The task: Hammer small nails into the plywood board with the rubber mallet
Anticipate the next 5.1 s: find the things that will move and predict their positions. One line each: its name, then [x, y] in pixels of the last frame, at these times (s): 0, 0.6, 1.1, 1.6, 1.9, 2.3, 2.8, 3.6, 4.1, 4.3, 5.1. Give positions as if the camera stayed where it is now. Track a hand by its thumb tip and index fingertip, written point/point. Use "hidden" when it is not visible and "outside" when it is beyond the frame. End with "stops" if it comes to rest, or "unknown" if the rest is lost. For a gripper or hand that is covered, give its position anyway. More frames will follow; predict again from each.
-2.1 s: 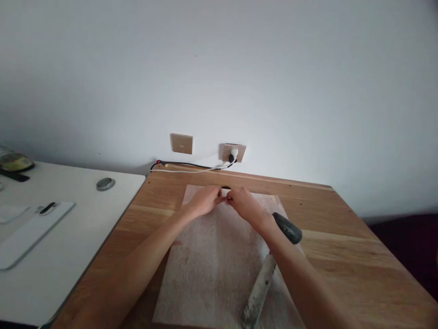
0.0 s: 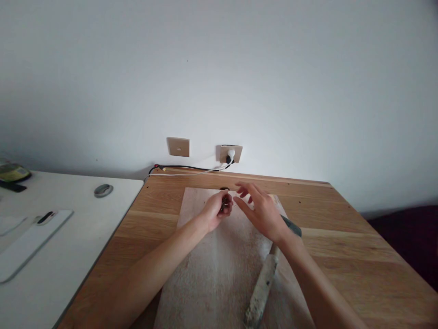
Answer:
rubber mallet: [270, 263] [270, 263] [270, 263] [230, 248] [200, 239] [210, 238] [267, 251] [289, 256] [295, 253] stops
plywood board: [227, 250] [227, 250] [227, 250] [199, 243] [177, 239] [184, 238] [230, 245] stops
bunch of small nails: [225, 205] [233, 216] [227, 220] [200, 215] [174, 206] [179, 206] [231, 214] stops
left hand: [231, 191]/[228, 200] [245, 215]/[245, 223] [180, 258]/[182, 239] [142, 240]/[142, 231] [116, 224]/[114, 220] [126, 226]/[125, 222] [175, 241]/[177, 232] [238, 220]/[239, 222] [249, 212]/[250, 214] [255, 201]/[260, 200] [258, 202]/[263, 202]
right hand: [236, 197]/[233, 188] [317, 265]/[317, 256] [310, 269]/[308, 258] [270, 258]/[269, 252] [237, 258]/[235, 249] [247, 256]/[246, 249] [305, 265]/[304, 256] [290, 267]/[283, 263] [295, 264]/[291, 254] [294, 260]/[289, 252] [291, 260]/[289, 259]

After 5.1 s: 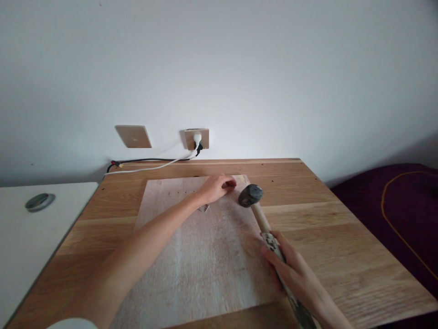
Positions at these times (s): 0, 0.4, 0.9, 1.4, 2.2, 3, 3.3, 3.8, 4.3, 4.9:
rubber mallet: [266, 232] [268, 225] [261, 216] [266, 223] [268, 226] [248, 215] [246, 215] [251, 220] [252, 228] [252, 230]
left hand: [231, 189]/[236, 189] [231, 190]/[238, 185] [227, 189]/[232, 181] [206, 202]/[208, 203] [218, 188]/[224, 189] [220, 190]/[225, 181] [217, 191]/[222, 182] [209, 211]/[210, 209] [208, 214]/[211, 214] [215, 220]/[216, 219]
right hand: [260, 245]/[261, 242] [259, 225]/[258, 222] [249, 216]/[251, 211] [257, 226]/[256, 222] [260, 229]/[259, 226] [237, 214]/[239, 208] [235, 216]/[237, 211] [242, 222]/[243, 216] [243, 232]/[243, 225] [243, 234]/[244, 228]

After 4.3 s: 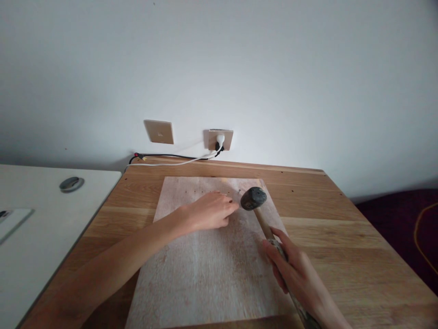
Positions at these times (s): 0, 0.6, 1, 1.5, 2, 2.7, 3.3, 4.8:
rubber mallet: [269, 236] [268, 238] [269, 238] [269, 238] [270, 238] [270, 238] [262, 222] [258, 238]
left hand: [225, 215]/[228, 216] [232, 222]/[233, 222] [235, 219]/[236, 224] [230, 223]/[234, 226] [231, 218]/[236, 225] [226, 192]/[230, 192] [229, 194]/[234, 184] [218, 190]/[222, 190]
right hand: [264, 240]/[260, 232] [263, 241]/[260, 235] [263, 240]/[260, 235] [264, 240]/[261, 235] [263, 241]/[259, 237] [264, 239]/[259, 236] [254, 223]/[251, 221] [253, 244]/[250, 236]

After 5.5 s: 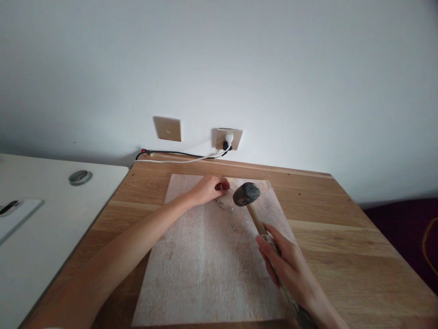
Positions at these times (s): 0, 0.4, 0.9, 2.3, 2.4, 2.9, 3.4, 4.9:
rubber mallet: [263, 232] [256, 219] [252, 220] [269, 242] [269, 242] [264, 233] [244, 217] [265, 242]
left hand: [224, 192]/[227, 191] [225, 192]/[232, 182] [222, 191]/[230, 180] [214, 188]/[222, 192] [216, 189]/[223, 193] [216, 191]/[219, 191] [213, 192]/[220, 185] [209, 188]/[212, 187]
right hand: [257, 236]/[253, 231] [249, 219]/[245, 218] [244, 222]/[242, 217] [265, 248]/[261, 239] [264, 249]/[260, 240] [259, 239]/[255, 232] [236, 218]/[235, 218] [261, 249]/[257, 241]

